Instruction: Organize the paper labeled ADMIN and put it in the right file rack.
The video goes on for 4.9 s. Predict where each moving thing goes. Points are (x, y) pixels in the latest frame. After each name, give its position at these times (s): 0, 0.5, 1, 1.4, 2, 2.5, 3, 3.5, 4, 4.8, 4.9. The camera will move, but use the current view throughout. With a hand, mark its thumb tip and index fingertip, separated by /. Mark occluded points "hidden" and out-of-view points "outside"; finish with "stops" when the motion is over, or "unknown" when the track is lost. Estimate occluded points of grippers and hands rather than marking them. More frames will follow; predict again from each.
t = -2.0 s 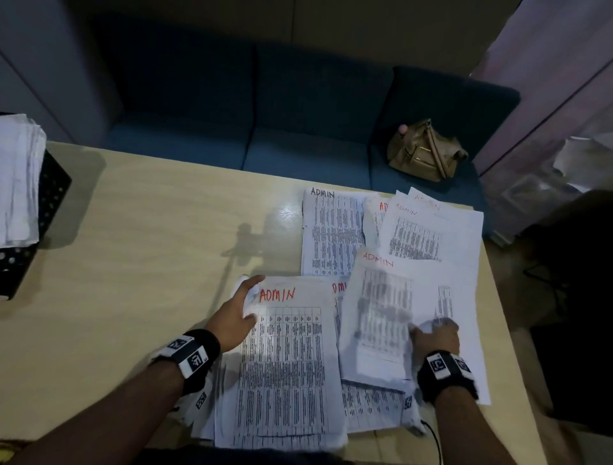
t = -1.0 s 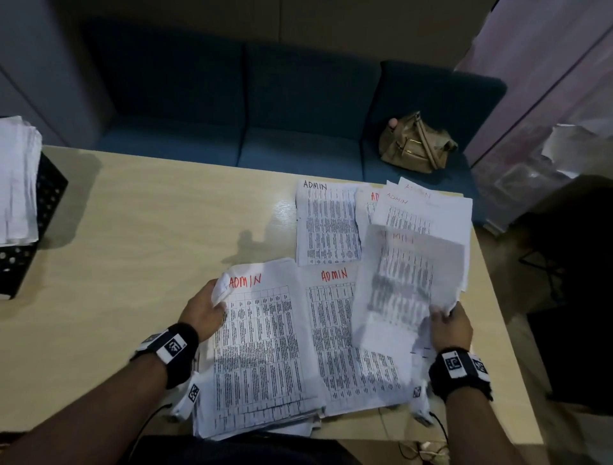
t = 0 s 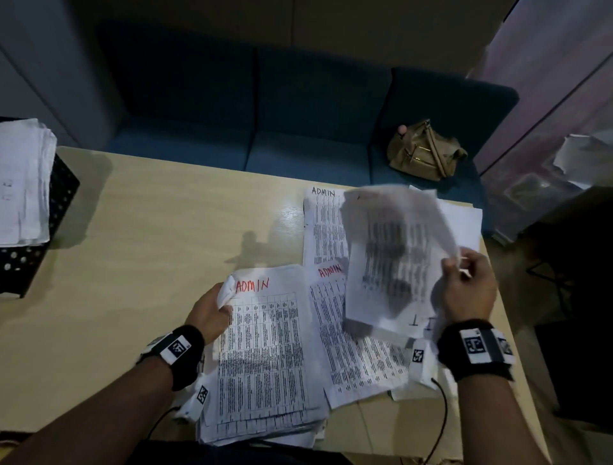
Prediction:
thick stack of ADMIN papers: (263, 357) (256, 358) (285, 355) (283, 360) (283, 368) (271, 364) (240, 383) (250, 339) (245, 341) stops
sheet marked ADMIN and I.T: (397, 261) (316, 304) (291, 326) (285, 356) hidden hidden hidden hidden hidden hidden hidden
sheet with red ADMIN heading: (350, 345) (350, 345) (350, 345) (350, 345) (366, 308) (350, 317) (244, 307) (341, 260) (319, 294) (288, 281) (305, 251)
left hand: (227, 310)/(232, 281) (254, 285)/(250, 266) (261, 300)/(269, 260) (280, 305)/(286, 269) (256, 324)/(267, 315) (232, 318)/(235, 310) (209, 323)/(210, 317) (206, 296)/(193, 281) (201, 310)/(196, 300) stops
right hand: (451, 260)/(455, 254) (360, 297)/(361, 288) (335, 280)/(354, 254) (311, 287)/(314, 275) (401, 303)/(404, 310) (374, 314)/(377, 321) (305, 320)/(307, 321) (398, 261)/(396, 258) (345, 302)/(364, 296) (345, 281)/(350, 282) (369, 260)/(374, 262)

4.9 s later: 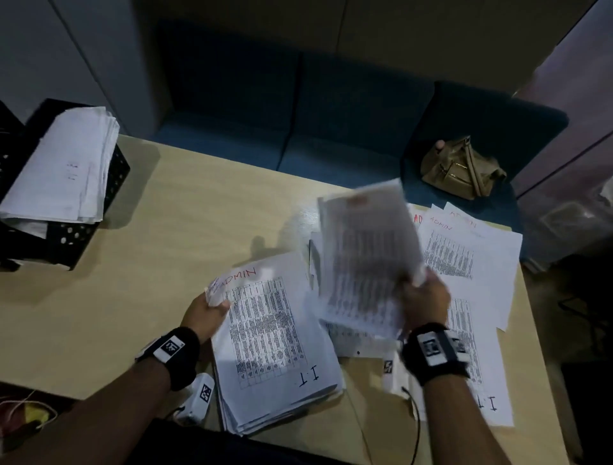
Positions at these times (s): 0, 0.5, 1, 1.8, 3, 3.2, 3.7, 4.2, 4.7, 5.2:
thick stack of ADMIN papers: (271, 340) (242, 348) (280, 350) (271, 355) (309, 349) (309, 346) (306, 348) (302, 357) (298, 366) (290, 372)
sheet with red ADMIN heading: (367, 259) (305, 314) (291, 340) hidden hidden hidden hidden hidden hidden hidden
bunch of sheets with red ADMIN heading: hidden (374, 275) (374, 275) (355, 292) (463, 353) (505, 322) (492, 298) (331, 334) (317, 327) (312, 341)
left hand: (229, 300)/(224, 292) (232, 281)/(236, 284) (250, 306)/(251, 279) (241, 304)/(238, 289) (283, 292)/(281, 274) (282, 293)/(282, 275) (277, 293)/(276, 285) (271, 267)/(274, 271) (270, 302)/(268, 274) (273, 311)/(277, 287)
right hand: (405, 273)/(408, 276) (348, 311)/(349, 317) (336, 283)/(359, 262) (367, 312)/(396, 296) (498, 367)/(505, 362) (548, 338)/(546, 346) (534, 311)/(538, 305) (362, 333)/(372, 309) (324, 284)/(334, 250) (324, 290)/(330, 263)

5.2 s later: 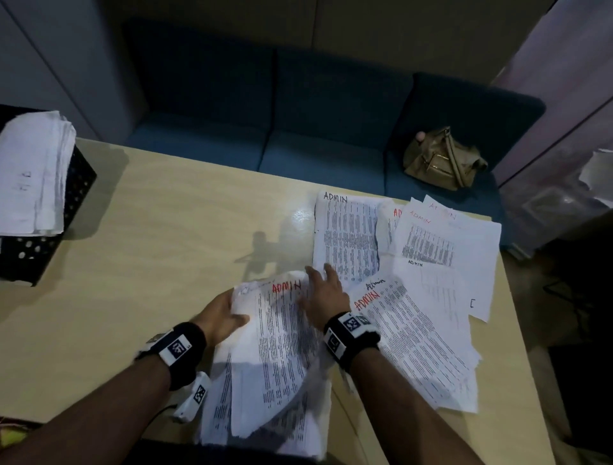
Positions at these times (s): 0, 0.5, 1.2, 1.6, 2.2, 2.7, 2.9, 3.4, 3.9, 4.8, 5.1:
thick stack of ADMIN papers: (268, 379) (276, 371) (286, 361) (285, 359) (286, 360) (265, 363) (288, 360) (295, 360) (290, 358) (265, 342) (262, 346)
bunch of sheets with red ADMIN heading: (276, 350) (290, 357) hidden hidden hidden hidden hidden hidden hidden hidden hidden
bunch of sheets with red and black ADMIN headings: (417, 337) (417, 337) (397, 342) (399, 343) (414, 319) (325, 321) (304, 334) (312, 326) hidden hidden hidden
sheets marked ADMIN and I.T: (431, 243) (431, 243) (431, 243) (431, 243) (431, 243) (431, 243) (431, 243) (431, 243) (442, 246) (422, 273) (415, 288)
sheets with black ADMIN heading: (348, 235) (348, 235) (348, 235) (348, 235) (348, 235) (348, 235) (348, 235) (348, 235) (348, 235) (342, 233) (335, 250)
sheets marked ADMIN and I.T: (479, 257) (479, 257) (479, 257) (479, 257) (479, 257) (479, 257) (479, 257) (479, 257) (483, 243) (470, 263) (452, 268)
left hand: (249, 317)/(253, 291) (260, 296)/(269, 272) (254, 307)/(253, 287) (255, 305)/(252, 284) (253, 304)/(252, 286) (262, 289)/(260, 280) (272, 290)/(254, 271) (287, 296)/(299, 276) (269, 298)/(282, 282) (229, 289)/(235, 258) (229, 291)/(234, 258)
right hand: (301, 291)/(307, 263) (311, 296)/(320, 274) (408, 325)/(441, 312) (411, 325)/(435, 314) (451, 311)/(456, 313) (364, 311)/(373, 302) (333, 315)/(348, 302) (326, 289)/(335, 274) (447, 287)/(465, 285) (426, 308)/(470, 316) (421, 328)/(447, 313)

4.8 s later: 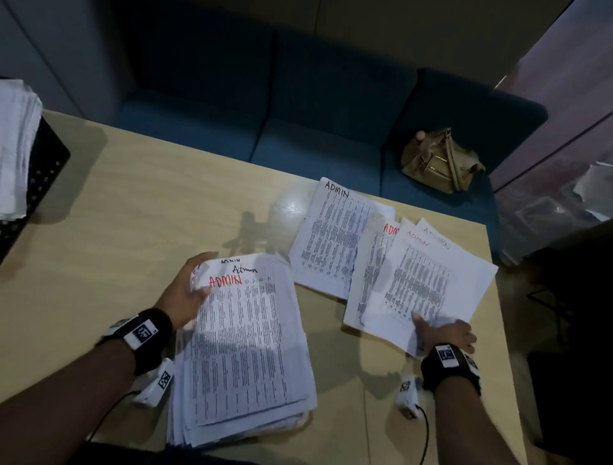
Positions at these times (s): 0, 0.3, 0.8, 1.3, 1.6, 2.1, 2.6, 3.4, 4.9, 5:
thick stack of ADMIN papers: (244, 347) (240, 351) (244, 352) (246, 361) (245, 361) (244, 360) (244, 360) (254, 387) (245, 365) (246, 357)
sheets marked ADMIN and I.T: (414, 286) (406, 301) (394, 335) (386, 346) (385, 348) (384, 351) (357, 366) (270, 399) hidden hidden
sheets with black ADMIN heading: (332, 238) (324, 254) (308, 240) (308, 240) (308, 240) (308, 240) (308, 240) (308, 240) (326, 220) (357, 207)
sheets marked ADMIN and I.T: (465, 278) (445, 283) (430, 293) (427, 299) (406, 331) stops
left hand: (209, 289)/(217, 256) (208, 291)/(216, 256) (222, 287)/(232, 256) (219, 296)/(232, 267) (218, 295)/(232, 270) (217, 295)/(234, 271) (220, 296)/(233, 269) (241, 281)/(238, 270) (219, 328)/(222, 305) (216, 321)/(217, 298)
right hand: (414, 317)/(458, 328) (407, 337)/(435, 323) (403, 343)/(443, 329) (404, 335)/(440, 322) (409, 349)/(438, 328) (424, 337)/(425, 326) (387, 331)/(401, 316) (323, 331)/(327, 313) (364, 255)/(369, 246) (392, 249)/(402, 240)

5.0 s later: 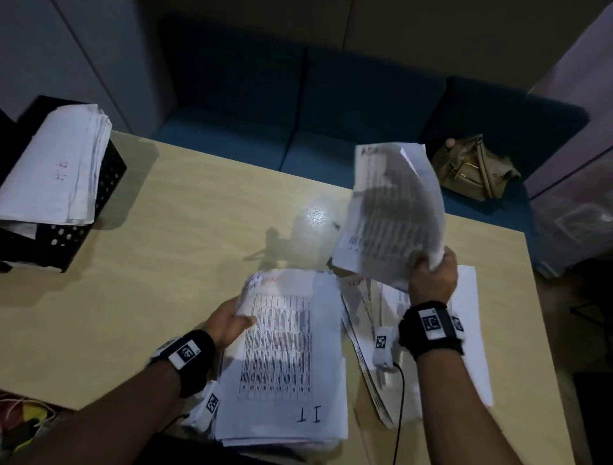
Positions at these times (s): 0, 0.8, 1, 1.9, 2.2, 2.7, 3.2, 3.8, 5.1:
thick stack of ADMIN papers: (283, 357) (287, 364) (284, 371) (290, 365) (288, 367) (292, 360) (290, 367) (294, 375) (291, 358)
sheets with black ADMIN heading: (393, 213) (295, 340) (292, 352) hidden hidden hidden hidden hidden hidden
sheets marked ADMIN and I.T: (465, 331) (465, 331) (465, 331) (440, 327) (437, 334) (465, 267) (310, 341) (305, 365) hidden
bunch of sheets marked ADMIN and I.T: (374, 340) (374, 340) (374, 340) (374, 340) (374, 340) (374, 340) (374, 340) (374, 340) (450, 270)
left hand: (256, 321)/(255, 300) (267, 311)/(264, 282) (273, 321)/(273, 286) (275, 311)/(272, 287) (275, 310)/(270, 287) (263, 305)/(264, 295) (269, 297)/(265, 271) (284, 310)/(284, 287) (257, 303)/(251, 280)
right hand: (427, 254)/(438, 245) (337, 285)/(360, 255) (306, 289)/(311, 259) (460, 350)/(489, 355) (459, 358)/(488, 356) (491, 285)/(498, 285) (337, 324)/(367, 305) (292, 293)/(299, 268) (469, 270)/(473, 269)

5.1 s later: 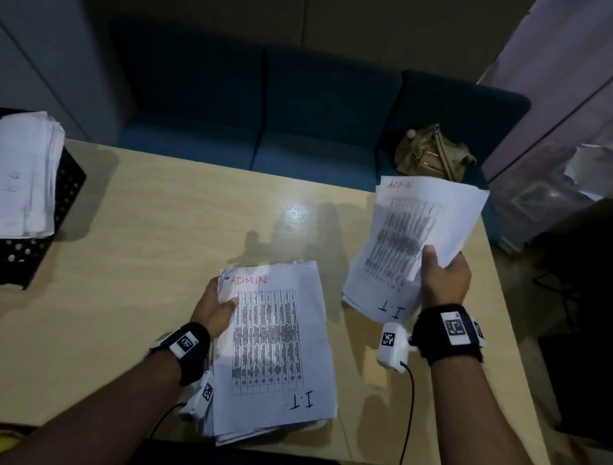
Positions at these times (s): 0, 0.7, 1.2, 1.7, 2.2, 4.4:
thick stack of ADMIN papers: (273, 350) (268, 349) (267, 370) (266, 355) (267, 350) (262, 262)
bunch of sheets marked ADMIN and I.T: (410, 247) (330, 248) (297, 250) (269, 345) (267, 343) hidden
left hand: (234, 300)/(227, 279) (240, 295)/(230, 280) (232, 282)/(230, 278) (252, 292)/(230, 254) (244, 289)/(244, 275) (204, 262)/(206, 248)
right hand: (428, 246)/(432, 245) (343, 256)/(344, 243) (343, 251)/(342, 235) (305, 322)/(322, 302) (277, 288)/(281, 267) (283, 275)/(296, 254)

